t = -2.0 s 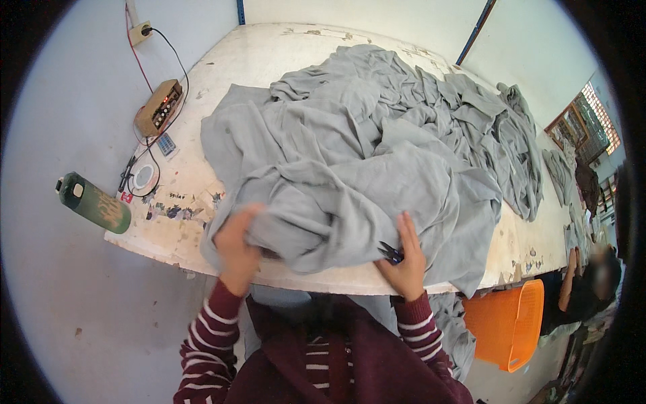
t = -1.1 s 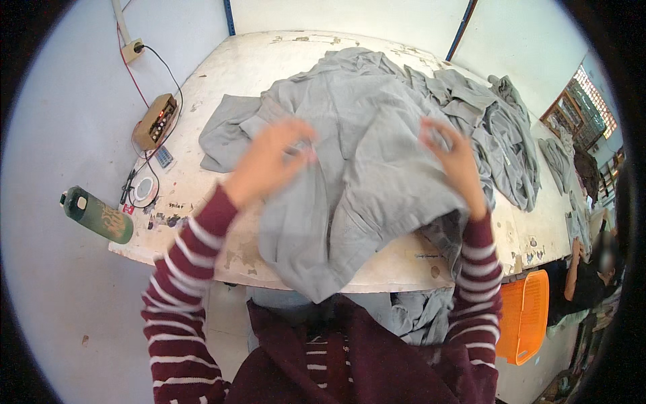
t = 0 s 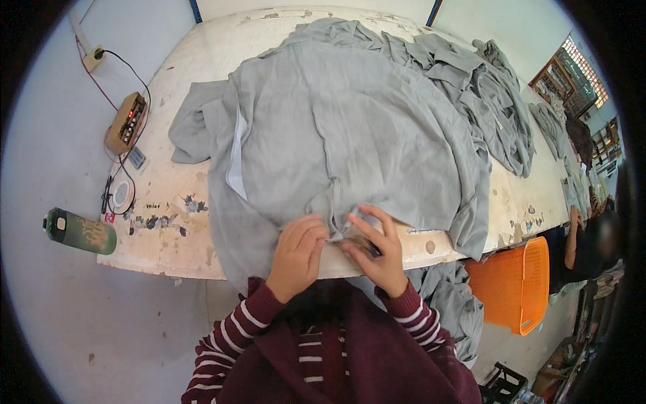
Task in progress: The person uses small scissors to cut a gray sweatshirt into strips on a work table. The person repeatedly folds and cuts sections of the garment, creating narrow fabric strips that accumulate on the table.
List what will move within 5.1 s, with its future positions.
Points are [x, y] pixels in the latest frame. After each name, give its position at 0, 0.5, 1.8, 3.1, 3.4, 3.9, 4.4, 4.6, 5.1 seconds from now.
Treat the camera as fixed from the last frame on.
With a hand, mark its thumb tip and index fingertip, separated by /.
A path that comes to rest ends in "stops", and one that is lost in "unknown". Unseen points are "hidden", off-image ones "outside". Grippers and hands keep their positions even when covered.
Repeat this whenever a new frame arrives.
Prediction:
gray sweatshirt: [338, 157] [337, 156] [338, 160] [350, 151] [348, 152] [347, 151] [350, 148] [343, 145] [333, 151]
small dark scissors: [365, 245] [362, 230] [372, 224] [382, 208] [387, 211] [388, 205] [376, 185] [419, 147] [382, 204]
left hand: [321, 239]/[322, 232] [320, 232]/[323, 250] [327, 231]/[302, 217] [340, 205]/[335, 200] [342, 223]/[340, 217] [349, 227]/[341, 221] [337, 217]/[326, 188] [301, 226]/[288, 201] [296, 236]/[283, 216]
right hand: [353, 243]/[354, 217] [339, 232]/[342, 243] [349, 228]/[356, 206] [369, 215]/[370, 197] [380, 216]/[382, 211] [375, 214]/[382, 210] [350, 187]/[351, 169] [394, 147]/[392, 149] [359, 207]/[362, 182]

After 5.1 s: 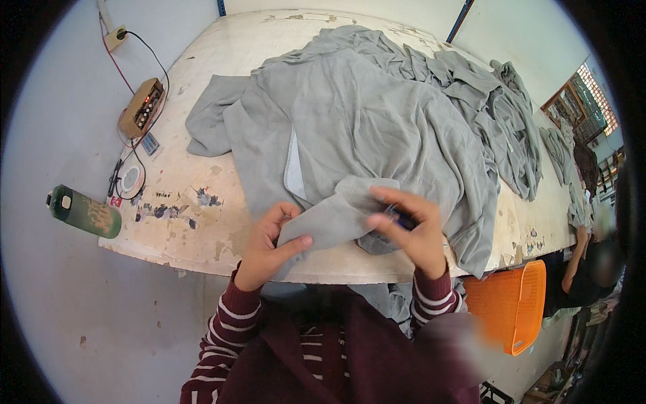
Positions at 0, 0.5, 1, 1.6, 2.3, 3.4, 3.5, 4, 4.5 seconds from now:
small dark scissors: [398, 216] [378, 223] [398, 196] [369, 243] [364, 244] [376, 251] [372, 252] [384, 250] [380, 252]
left hand: [312, 239]/[300, 219] [310, 243]/[299, 223] [311, 254]/[316, 251] [318, 264]/[322, 260] [316, 269]/[321, 261] [319, 279]/[325, 271] [319, 279]/[326, 271] stops
right hand: [375, 216]/[380, 193] [361, 230]/[363, 206] [382, 207]/[382, 184] [353, 251]/[356, 233] [349, 255]/[352, 233] [357, 259]/[357, 244] [357, 262]/[356, 247] [367, 257]/[365, 241] [357, 260]/[354, 242]

